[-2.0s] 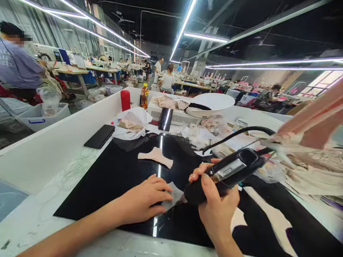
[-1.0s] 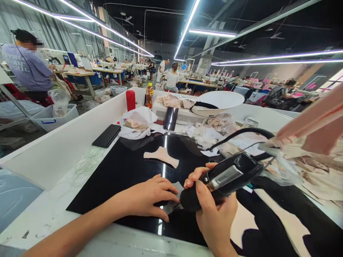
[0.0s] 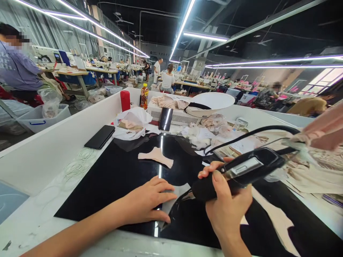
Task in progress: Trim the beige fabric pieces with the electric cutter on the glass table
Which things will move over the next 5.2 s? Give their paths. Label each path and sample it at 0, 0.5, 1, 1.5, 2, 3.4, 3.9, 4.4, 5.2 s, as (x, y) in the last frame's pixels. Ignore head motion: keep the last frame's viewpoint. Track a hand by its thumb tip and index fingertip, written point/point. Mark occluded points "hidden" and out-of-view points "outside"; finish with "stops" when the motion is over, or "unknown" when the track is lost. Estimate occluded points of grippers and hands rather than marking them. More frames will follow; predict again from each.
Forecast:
black electric cutter: (238, 173) (229, 168) (234, 167) (241, 164) (240, 164) (245, 154) (244, 155) (255, 163) (255, 163)
sheer beige fabric piece: (174, 197) (174, 196) (175, 195) (176, 194) (177, 195) (199, 193) (199, 193) (181, 191) (161, 189)
left hand: (172, 228)/(180, 200) (168, 227)/(179, 202) (169, 226)/(180, 203) (166, 225)/(179, 204) (166, 223)/(179, 203) unknown
right hand: (212, 167)/(225, 163) (203, 165)/(215, 160) (210, 162)/(222, 159) (216, 158)/(227, 155) (216, 160)/(226, 158) (218, 165)/(232, 153) (221, 170)/(246, 154) (215, 194)/(223, 187) (168, 182)/(165, 180)

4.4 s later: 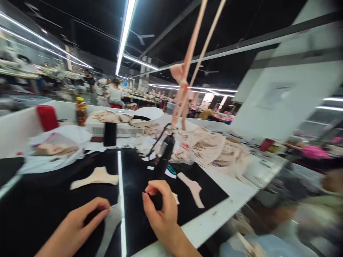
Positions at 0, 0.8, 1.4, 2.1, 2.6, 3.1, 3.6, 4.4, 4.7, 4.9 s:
sheer beige fabric piece: (118, 208) (99, 219) (97, 180) (100, 180) (97, 179) stops
right hand: (147, 195)/(148, 186) (107, 206)/(106, 204) (104, 176)/(102, 181) (108, 177)/(105, 181) (104, 181)/(99, 182) (138, 238)/(132, 243) (172, 218)/(169, 217) (173, 216)/(170, 221) stops

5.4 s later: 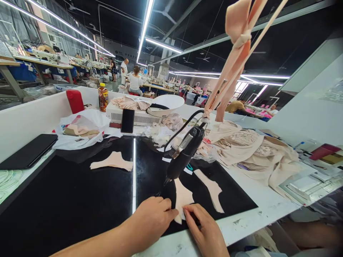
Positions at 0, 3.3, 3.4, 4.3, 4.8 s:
sheer beige fabric piece: (183, 198) (133, 218) (132, 217) (130, 213) (133, 209)
left hand: (163, 216)/(175, 214) (138, 199)/(135, 199) (137, 199)/(137, 199) (133, 194)/(137, 193) (133, 187)/(134, 185)
right hand: (186, 211)/(182, 215) (155, 216)/(153, 224) (154, 215)/(152, 223) unknown

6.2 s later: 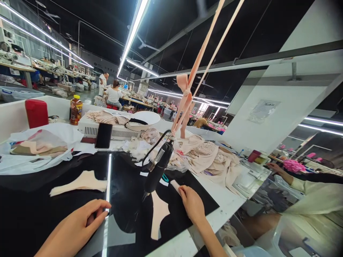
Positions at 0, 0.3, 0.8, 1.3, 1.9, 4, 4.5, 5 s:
sheer beige fabric piece: (177, 187) (177, 187) (197, 196) (138, 223) (121, 234) (103, 234) (102, 251) (119, 236)
left hand: (108, 213)/(109, 210) (107, 212)/(108, 210) (106, 213)/(109, 209) (120, 235)/(123, 226) (122, 220)/(120, 228) (100, 215)/(100, 222) (101, 226)/(104, 242) (123, 227)/(117, 232)
right hand: (176, 192)/(178, 187) (177, 189)/(179, 185) (197, 179)/(198, 178) (147, 203)/(142, 209) (128, 218)/(124, 227) unknown

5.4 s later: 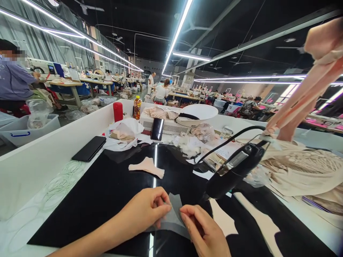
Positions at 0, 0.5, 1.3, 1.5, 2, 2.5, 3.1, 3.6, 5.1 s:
black electric cutter: (234, 170) (234, 170) (234, 170) (234, 170) (234, 170) (234, 170) (234, 170) (234, 170) (221, 170)
sheer beige fabric piece: hidden (167, 220) (167, 219) (167, 219) (167, 220) (171, 215) (170, 210) (179, 226) hidden
sheer beige fabric piece: (174, 216) (168, 216) (167, 217) (167, 217) (168, 218) (171, 213) (170, 209) (179, 226) hidden
left hand: (170, 208)/(167, 208) (163, 209)/(158, 214) (160, 214)/(157, 218) (161, 214)/(158, 218) (163, 216)/(158, 219) (161, 221)/(166, 226) (170, 227)/(173, 219) (173, 227)/(171, 226) unknown
right hand: (183, 213)/(180, 218) (178, 220)/(172, 218) (177, 221)/(172, 220) (178, 220)/(173, 219) (178, 221)/(173, 220) (178, 223)/(174, 222) (179, 222)/(174, 221) (198, 218)/(195, 208) (192, 173)/(204, 169)

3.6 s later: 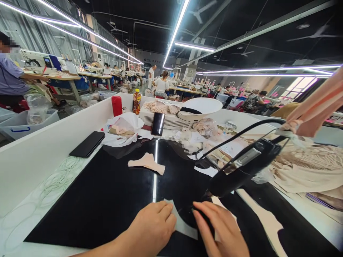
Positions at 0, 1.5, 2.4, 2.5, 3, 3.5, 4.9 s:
black electric cutter: (244, 168) (224, 168) (222, 174) (222, 174) (219, 171) (218, 172) (276, 207)
sheer beige fabric piece: (180, 222) hidden (187, 232) stops
sheer beige fabric piece: (180, 222) hidden (187, 232) stops
right hand: (200, 216)/(197, 206) (194, 171)/(207, 166) (197, 173)/(209, 169) (196, 173)/(208, 168) (195, 171)/(205, 168) (192, 173)/(203, 170) (237, 198)/(248, 190)

